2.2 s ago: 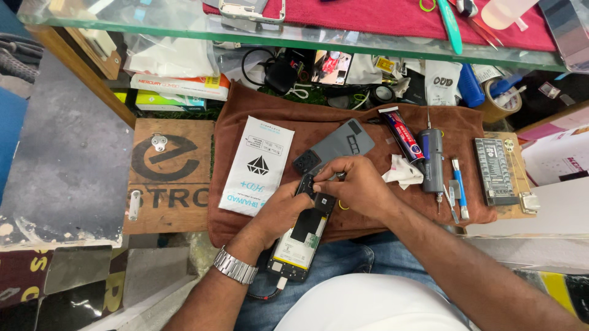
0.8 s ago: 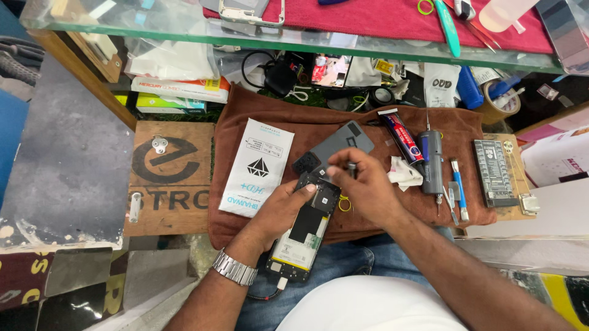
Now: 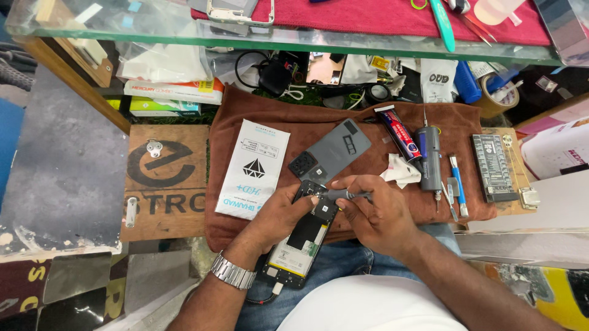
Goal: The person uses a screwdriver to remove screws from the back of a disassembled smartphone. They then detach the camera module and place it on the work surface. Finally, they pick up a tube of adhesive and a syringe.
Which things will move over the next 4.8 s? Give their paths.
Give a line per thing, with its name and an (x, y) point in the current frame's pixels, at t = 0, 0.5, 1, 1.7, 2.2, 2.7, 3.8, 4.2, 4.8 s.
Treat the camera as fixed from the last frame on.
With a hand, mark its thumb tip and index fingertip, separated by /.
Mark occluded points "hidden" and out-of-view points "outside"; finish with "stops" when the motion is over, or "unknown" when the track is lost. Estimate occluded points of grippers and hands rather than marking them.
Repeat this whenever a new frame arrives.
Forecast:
opened black smartphone: (301, 234) (300, 235) (299, 235) (297, 237) (297, 236) (299, 233) (290, 218) (322, 241) (346, 233)
small gray screwdriver: (339, 194) hidden hidden hidden hidden (317, 176) (364, 154) (381, 146) (387, 158)
black charging cable with white plug: (267, 299) (266, 300) (265, 301) (264, 302) (267, 303) (267, 300) (292, 298) (293, 307) hidden
left hand: (316, 198)/(321, 203) (315, 199)/(318, 202) (315, 198)/(319, 203) (315, 196)/(319, 203) (311, 196)/(316, 203) (311, 196)/(317, 201) (263, 167)/(311, 157) (333, 219)/(337, 191) (345, 245)/(338, 234)
right hand: (342, 201)/(355, 186) (343, 217)/(330, 204) (349, 221)/(323, 188) (325, 208)/(313, 175) (326, 212)/(311, 171) (327, 189)/(325, 170) (352, 156)/(354, 150) (393, 157)/(392, 153) (372, 201)/(366, 193)

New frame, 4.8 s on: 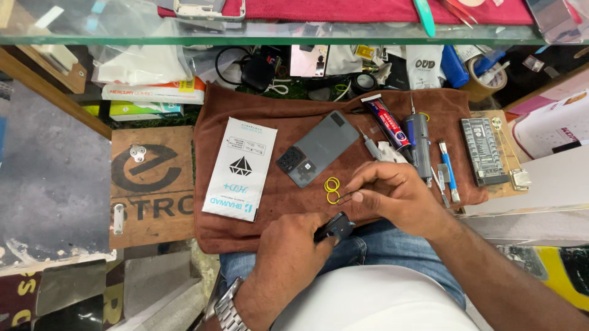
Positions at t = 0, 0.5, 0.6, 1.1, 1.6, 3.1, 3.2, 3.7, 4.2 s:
opened black smartphone: (335, 229) (332, 234) (333, 234) (331, 234) (330, 236) (330, 228) (314, 221) (224, 194) (304, 149)
gray phone back cover: (320, 147) (320, 147) (320, 147) (320, 147) (320, 147) (320, 147) (320, 147) (357, 130) (490, 106)
black camera module cover: (290, 159) (290, 159) (290, 159) (290, 159) (290, 159) (290, 159) (290, 159) (307, 173) (327, 207)
black charging cable with white plug: hidden hidden hidden hidden hidden (203, 305) (200, 299) (184, 270) hidden
left hand: (335, 241)/(328, 231) (335, 246)/(324, 237) (337, 248)/(329, 234) (335, 246)/(325, 235) (334, 244)/(322, 237) (324, 260)/(309, 190) (316, 252)/(290, 194) (233, 173)/(243, 168) (323, 140)/(322, 122)
right hand: (359, 195)/(352, 188) (339, 216)/(328, 217) (338, 216)/(327, 218) (338, 214)/(329, 209) (336, 226)/(333, 221) (317, 200)/(314, 197) (322, 181)/(311, 170) (329, 169)/(320, 150) (484, 140)/(479, 120)

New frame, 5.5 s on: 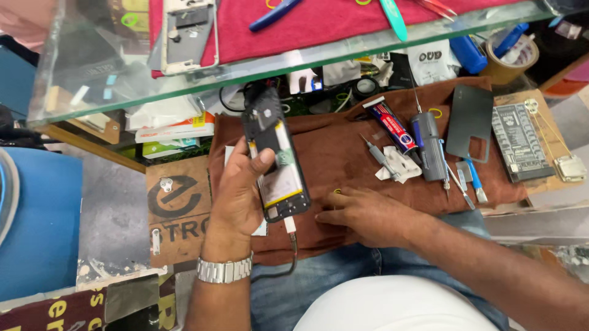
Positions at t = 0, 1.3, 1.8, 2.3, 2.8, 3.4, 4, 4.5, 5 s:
opened black smartphone: (275, 156) (374, 265) (367, 255) (379, 259) (390, 251) (391, 254) (267, 219) (267, 209) (306, 190)
black camera module cover: hidden (377, 213) (367, 226) (373, 232) hidden hidden (256, 176) (275, 170) (314, 165)
red and blue adhesive tube: (391, 125) (391, 125) (391, 125) (391, 125) (391, 125) (391, 125) (391, 125) (391, 125) (364, 114)
black charging cable with white plug: (294, 250) hidden hidden hidden hidden hidden (250, 298) hidden hidden
yellow rubber bands: (338, 191) (338, 191) (338, 191) (338, 191) (338, 191) (338, 191) (338, 191) (330, 204) (347, 180)
left hand: (269, 155)/(269, 134) (327, 226)/(383, 197) (347, 235)/(365, 208) (364, 256)/(368, 224) (379, 264)/(373, 245) (383, 262)/(370, 251) (268, 195)/(271, 185) (282, 185)/(276, 183) (317, 188)/(308, 156)
right hand: (348, 240)/(318, 219) (361, 249)/(381, 186) (353, 271)/(359, 210) (390, 242)/(375, 221) (394, 248)/(395, 234) (398, 252)/(392, 235) (392, 178)/(378, 160) (340, 204)/(334, 198) (371, 138)/(379, 113)

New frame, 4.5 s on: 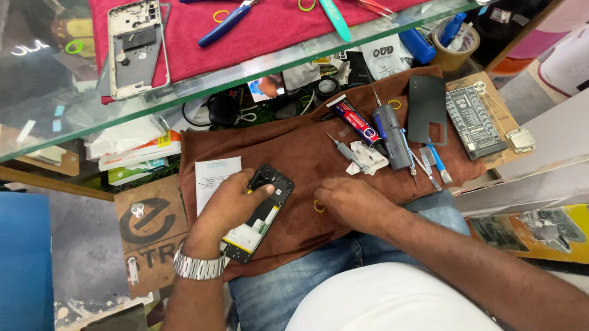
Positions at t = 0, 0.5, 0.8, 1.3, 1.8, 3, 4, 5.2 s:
opened black smartphone: (258, 213) (296, 193) (291, 198) (286, 203) stops
black camera module cover: (265, 176) (302, 169) (296, 177) (297, 170) stops
red and blue adhesive tube: (354, 120) (340, 117) (333, 124) (367, 193) (376, 173) (306, 177) (295, 186) (278, 201)
small black tube cap: hidden hidden hidden hidden hidden (234, 192) (213, 189) hidden
white screen protector packet: (215, 186) (215, 186) (215, 186) (215, 186) (215, 186) (184, 205) (190, 197) (202, 190)
yellow rubber bands: (319, 205) (335, 178) stops
left hand: (271, 189)/(265, 188) (306, 190)/(294, 160) (298, 228)/(271, 171) (322, 195)/(335, 205) (258, 187)/(270, 199) (252, 199)/(232, 192) (235, 196)/(204, 185) (239, 187)/(200, 183)
right hand: (329, 204)/(323, 199) (353, 139)/(359, 116) (341, 146)/(364, 119) (374, 190)/(354, 191) (389, 164)/(363, 158) (318, 173)/(318, 156) (315, 175)/(315, 160) (303, 188)/(304, 170)

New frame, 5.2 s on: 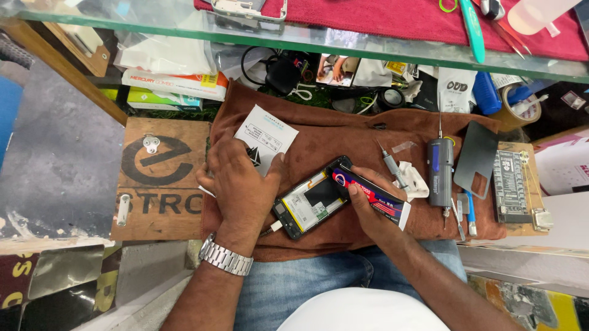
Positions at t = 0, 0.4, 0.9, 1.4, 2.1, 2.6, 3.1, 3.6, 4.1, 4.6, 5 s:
red and blue adhesive tube: (369, 194) (365, 196) (362, 199) (355, 204) (346, 206) (341, 209) (335, 212) (330, 214) (324, 216) (321, 219) (318, 221)
small black tube cap: hidden hidden hidden hidden (238, 146) (234, 146) (226, 149) stops
left hand: (278, 160)/(239, 141) (271, 150)/(235, 138) (267, 146)/(228, 134) (260, 153)/(231, 138) (264, 161)/(230, 139) (263, 160)/(231, 139) (256, 155)/(227, 141) stops
right hand: (351, 186)/(354, 168) (345, 188)/(348, 170) (341, 193)/(344, 173) (334, 198)/(338, 176) (325, 202)/(328, 181) (319, 206)/(321, 185) (313, 210)/(314, 186) (307, 214)/(307, 189) (302, 217)/(301, 192) (299, 219)/(297, 195) (297, 221)/(295, 198)

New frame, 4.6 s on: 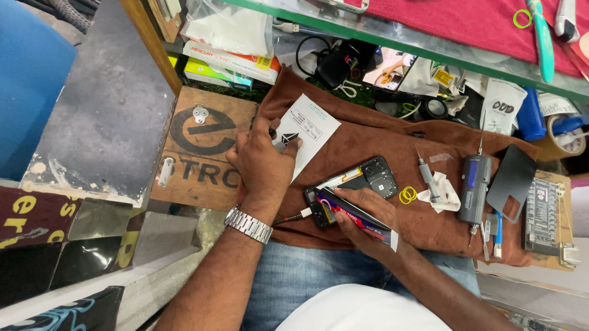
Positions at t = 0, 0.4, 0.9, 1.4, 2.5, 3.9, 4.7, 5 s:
red and blue adhesive tube: (357, 217) (354, 218) (352, 220) (354, 227) (363, 241) (381, 257) (397, 257) (400, 255)
right hand: (336, 213)/(337, 190) (332, 215)/(334, 192) (330, 218)/(331, 194) (332, 225)/(332, 201) (342, 238)/(340, 213) (359, 257)/(357, 231) (373, 249)/(375, 226) (376, 248)/(379, 225)

